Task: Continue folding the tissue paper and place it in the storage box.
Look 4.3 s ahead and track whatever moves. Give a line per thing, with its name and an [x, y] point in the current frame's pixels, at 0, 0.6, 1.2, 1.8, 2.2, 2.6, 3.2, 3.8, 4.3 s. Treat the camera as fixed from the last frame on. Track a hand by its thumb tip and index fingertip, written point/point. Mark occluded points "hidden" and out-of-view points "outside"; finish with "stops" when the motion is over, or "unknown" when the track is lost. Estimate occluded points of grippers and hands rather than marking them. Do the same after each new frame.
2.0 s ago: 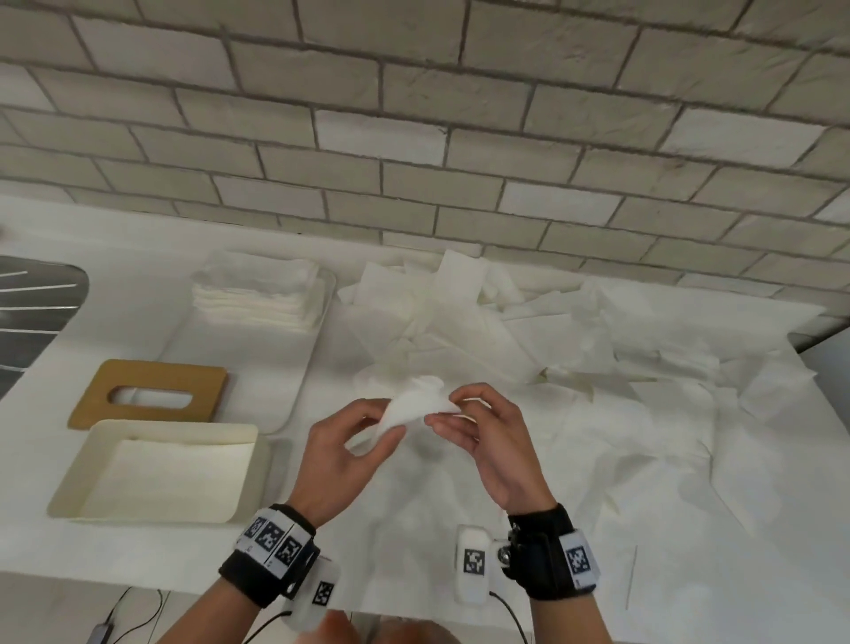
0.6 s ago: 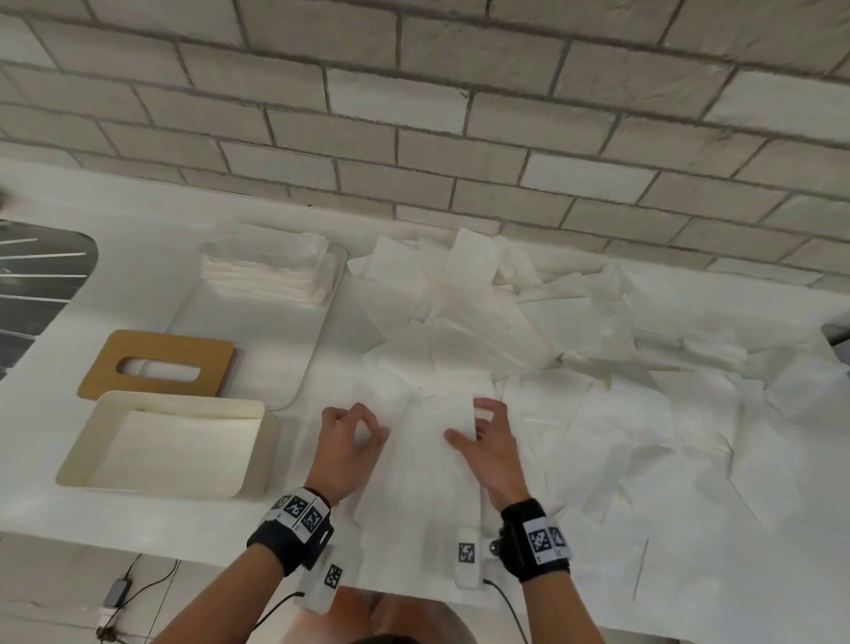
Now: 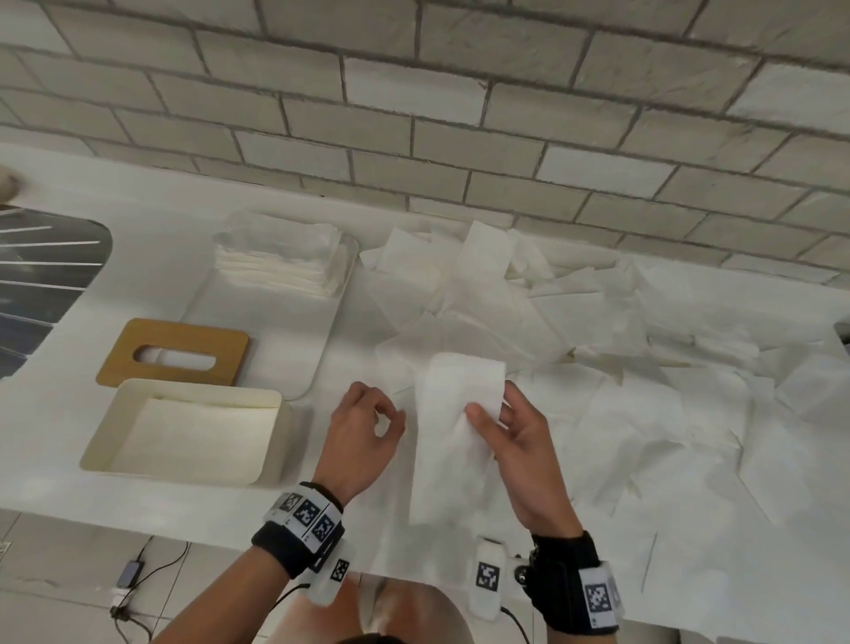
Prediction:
white tissue paper: [456, 432] [447, 444] [313, 469] [180, 407] [185, 436] [192, 438] stops
white tissue paper: hidden hidden hidden hidden hidden hidden [474, 360] [515, 339] [414, 383]
left hand: [404, 415]/[395, 417] [407, 433]/[395, 437] [281, 426]/[318, 416] [136, 389]/[120, 370] [125, 443]/[104, 415] [217, 422]/[212, 412] [445, 371]/[443, 357] [465, 332]/[460, 322] [388, 366]/[364, 336]
right hand: [474, 407]/[472, 383] [462, 448]/[456, 422] [328, 439]/[338, 455] [243, 446]/[287, 413] [251, 430]/[268, 393] [409, 393]/[421, 388] [498, 383]/[506, 385] [564, 332]/[585, 304] [439, 401]/[473, 340]

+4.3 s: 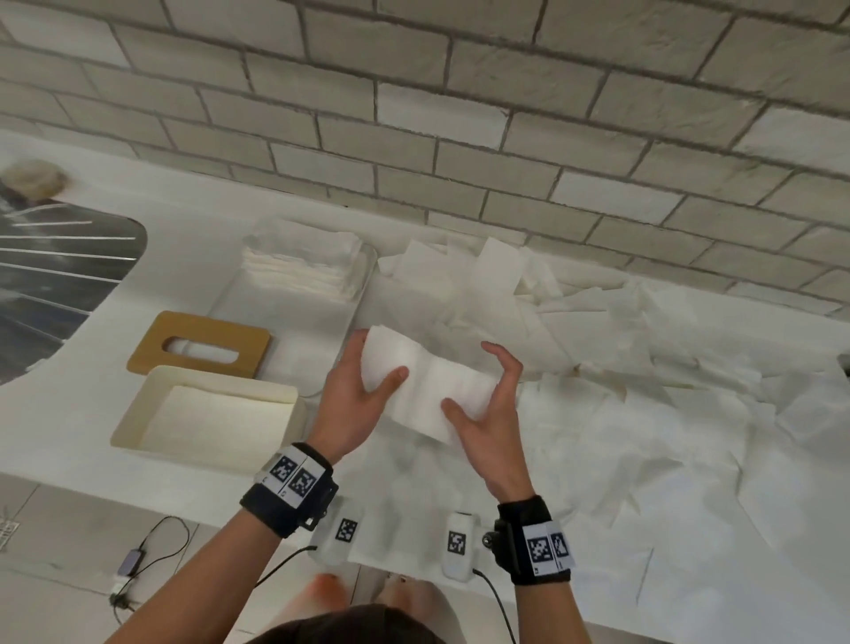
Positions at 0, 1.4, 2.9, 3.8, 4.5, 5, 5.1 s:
white tissue paper: [428, 385] [214, 426] [214, 426] [214, 426] hidden hidden hidden
white tissue paper: hidden [428, 348] [432, 482] [431, 473] [250, 409] [231, 416] [231, 416]
left hand: [404, 368]/[384, 338] [361, 408]/[369, 404] [397, 500]/[382, 491] [386, 498]/[376, 482] [158, 426]/[154, 395] [265, 491]/[260, 494] [315, 527]/[310, 533]
right hand: [450, 403]/[485, 348] [430, 364]/[433, 343] [474, 527]/[478, 518] [447, 524]/[474, 492] [263, 448]/[253, 435] [331, 500]/[324, 492] [397, 540]/[386, 534]

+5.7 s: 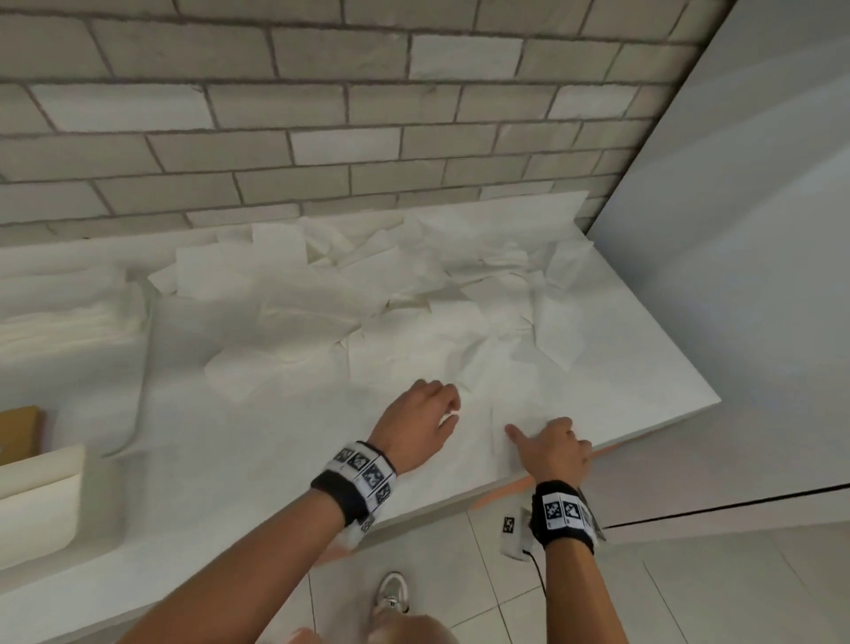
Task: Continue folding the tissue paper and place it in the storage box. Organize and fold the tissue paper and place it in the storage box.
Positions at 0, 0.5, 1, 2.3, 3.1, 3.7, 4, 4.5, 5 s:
white tissue paper: hidden [501, 391] [462, 300] [428, 386] [386, 382] [397, 380] [394, 396] [364, 384] [336, 389]
left hand: [452, 414]/[452, 410] [494, 379]/[507, 368] [465, 300]/[463, 286] [385, 339]/[417, 344] [364, 348]/[372, 335] [361, 345]/[381, 338] [365, 349]/[389, 341] [342, 365]/[346, 353] [311, 371]/[321, 362]
right hand: [508, 428]/[554, 434] [540, 441]/[537, 407] [550, 334]/[564, 353] [456, 381]/[454, 356] [474, 384]/[475, 348] [444, 338]/[438, 334] [414, 356]/[416, 347] [451, 313]/[462, 312] [434, 267]/[424, 259]

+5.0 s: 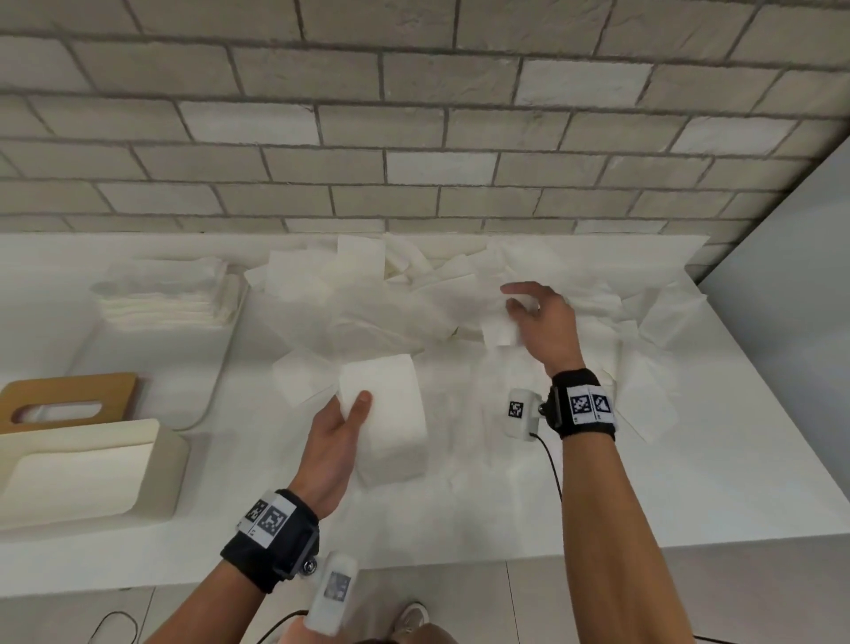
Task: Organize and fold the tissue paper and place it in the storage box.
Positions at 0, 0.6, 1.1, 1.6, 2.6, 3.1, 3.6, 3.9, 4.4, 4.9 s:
white tissue paper: [386, 416] [311, 425] [154, 426] [105, 462] [98, 477] stops
white tissue paper: hidden hidden hidden hidden [509, 432] [506, 435] [555, 426] [603, 391] [435, 469] [428, 512]
left hand: [364, 395]/[376, 387] [228, 394]/[273, 383] [37, 438]/[61, 409] outside [472, 506]/[478, 487] [484, 480]/[473, 443] [480, 429]/[462, 407] [487, 408]/[471, 402] [418, 467]/[439, 476] [426, 476]/[415, 496]
right hand: [511, 305]/[500, 295] [279, 457]/[292, 381] [35, 497]/[108, 403] [103, 469]/[130, 429] [491, 432]/[524, 425] [498, 447]/[524, 430] [552, 432]/[559, 432] [598, 390]/[615, 376] [453, 513]/[439, 495] [415, 525]/[422, 501]

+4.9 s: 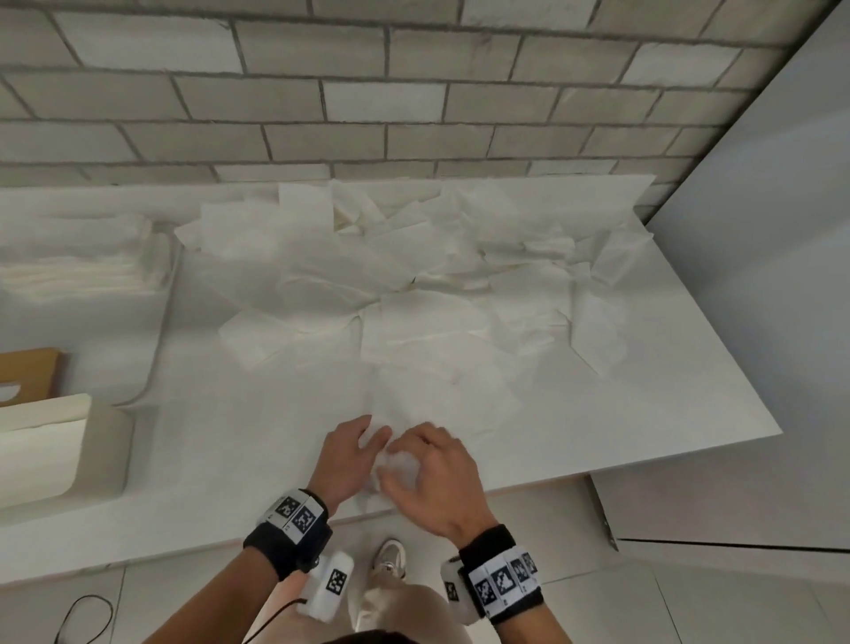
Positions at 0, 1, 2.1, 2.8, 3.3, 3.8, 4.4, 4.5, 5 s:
white tissue paper: [396, 458] [359, 415] [333, 410] [259, 430] [235, 446] [246, 450] [138, 409] [57, 405] [47, 448]
left hand: [391, 424]/[382, 445] [343, 404]/[334, 405] [286, 374]/[290, 351] [182, 448]/[177, 448] [171, 479]/[159, 467] [186, 476]/[150, 436] outside outside outside
right hand: [383, 471]/[388, 448] [370, 400]/[394, 397] [327, 395]/[334, 388] [305, 425]/[312, 420] [254, 461]/[258, 436] [253, 463]/[261, 412] [151, 437]/[141, 401] [70, 430]/[43, 414] [52, 444]/[58, 422]

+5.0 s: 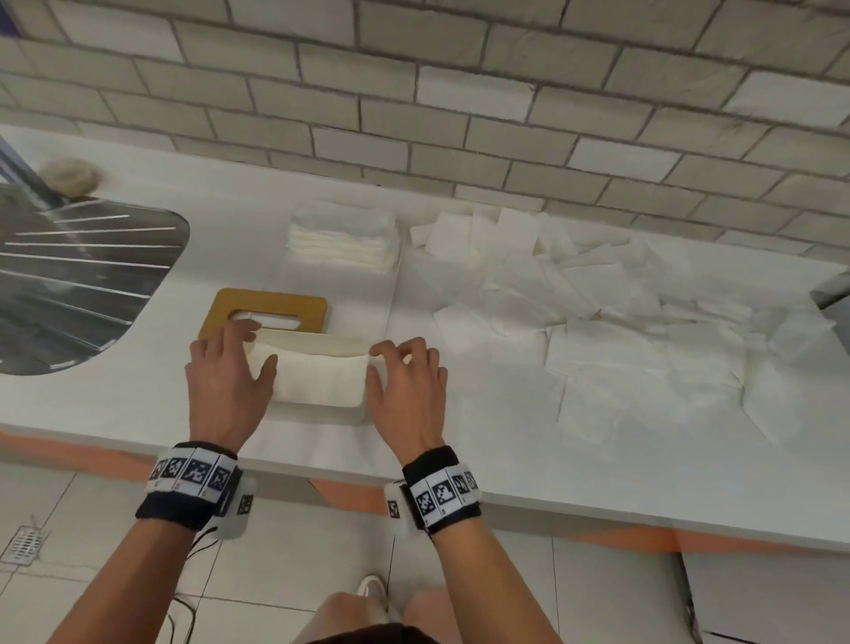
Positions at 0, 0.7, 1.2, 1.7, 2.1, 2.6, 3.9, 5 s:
white tissue paper: [313, 373] [272, 382] stops
white tissue paper: hidden [563, 396] [636, 318] [621, 317] [611, 309] [530, 296] [391, 352] [340, 318]
white tissue sheet: hidden hidden hidden hidden hidden hidden [513, 360] [463, 300]
left hand: [270, 366]/[253, 335] [551, 443]/[562, 375] [618, 302]/[616, 308] [598, 289]/[601, 301] [587, 275]/[595, 286] [521, 244]/[506, 272] [364, 312]/[383, 323] [316, 293]/[312, 282]
right hand: [375, 369]/[377, 354] [573, 403]/[569, 396] [646, 320]/[667, 308] [683, 296]/[694, 299] [642, 279]/[645, 279] [527, 347]/[543, 304] [503, 363]/[512, 347] [462, 289]/[472, 285]

